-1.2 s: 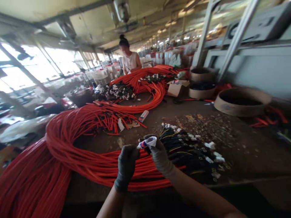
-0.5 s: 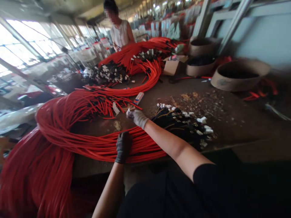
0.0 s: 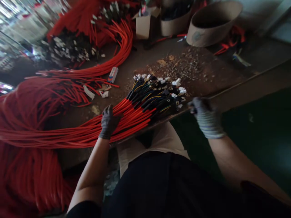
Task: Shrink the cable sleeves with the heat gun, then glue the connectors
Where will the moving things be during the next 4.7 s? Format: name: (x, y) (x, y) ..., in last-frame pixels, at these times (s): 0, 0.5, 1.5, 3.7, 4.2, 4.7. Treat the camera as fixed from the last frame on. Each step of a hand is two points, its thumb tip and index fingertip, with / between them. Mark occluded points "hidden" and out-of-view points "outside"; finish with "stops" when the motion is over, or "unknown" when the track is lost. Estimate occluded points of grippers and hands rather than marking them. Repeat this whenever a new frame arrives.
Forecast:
bundle of red cables with black sleeves and white connectors: (122, 120) (130, 113) (134, 110) (122, 114) stops
left hand: (120, 114)/(112, 106) (124, 99)/(115, 90) (130, 105)/(127, 106) (152, 124)/(153, 120) (150, 117)/(149, 112) (148, 119)/(147, 113)
right hand: (191, 99)/(187, 106) (159, 98)/(154, 92) (155, 83)/(156, 82) (166, 103)/(165, 103) unknown

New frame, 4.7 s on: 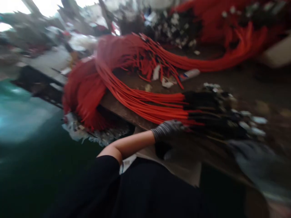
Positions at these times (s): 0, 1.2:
left hand: (181, 134)/(184, 130) (180, 140)/(184, 134)
right hand: (231, 150)/(224, 148) (191, 143)/(190, 139)

